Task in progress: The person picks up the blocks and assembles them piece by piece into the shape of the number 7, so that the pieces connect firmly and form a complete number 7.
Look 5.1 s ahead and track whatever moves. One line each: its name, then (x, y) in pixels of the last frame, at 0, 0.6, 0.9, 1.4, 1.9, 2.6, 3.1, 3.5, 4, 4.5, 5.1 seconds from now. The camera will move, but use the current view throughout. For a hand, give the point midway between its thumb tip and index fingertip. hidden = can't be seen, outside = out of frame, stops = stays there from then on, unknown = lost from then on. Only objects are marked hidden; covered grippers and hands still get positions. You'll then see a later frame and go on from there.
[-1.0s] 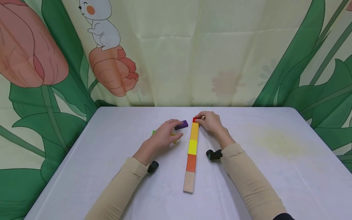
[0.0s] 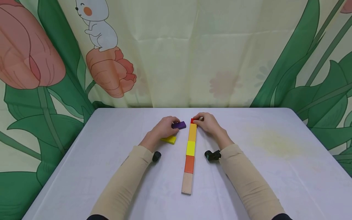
purple rectangular block: (179, 125) (182, 123) (183, 122) stops
yellow rectangular block: (169, 139) (169, 139) (169, 139) (169, 139) (169, 139) (169, 139) (169, 139) (169, 139) (169, 138) (168, 130) (169, 122)
left hand: (181, 127) (185, 123) (185, 122) (186, 121) (186, 121) (186, 121) (181, 119) (177, 127) (171, 140) (170, 132) (171, 123)

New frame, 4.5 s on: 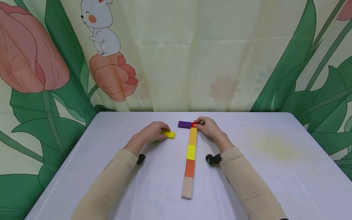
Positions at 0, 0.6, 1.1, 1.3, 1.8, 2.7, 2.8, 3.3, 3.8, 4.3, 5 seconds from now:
yellow rectangular block: (168, 134) (169, 126) (171, 124) stops
left hand: (170, 135) (172, 126) (173, 125) (173, 124) (175, 123) (174, 123) (175, 123) (175, 123) (175, 123) (169, 123) (160, 135)

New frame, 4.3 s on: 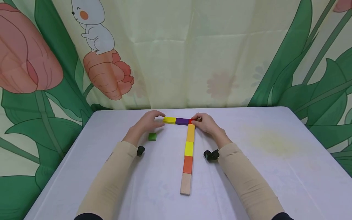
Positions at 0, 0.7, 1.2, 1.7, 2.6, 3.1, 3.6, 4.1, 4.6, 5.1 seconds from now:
small green block: (152, 137) (152, 137) (152, 137) (152, 135) (155, 125) (157, 121) (159, 120) stops
left hand: (166, 121) (157, 132) (155, 137) (155, 136) (157, 125) (159, 121) (161, 119) stops

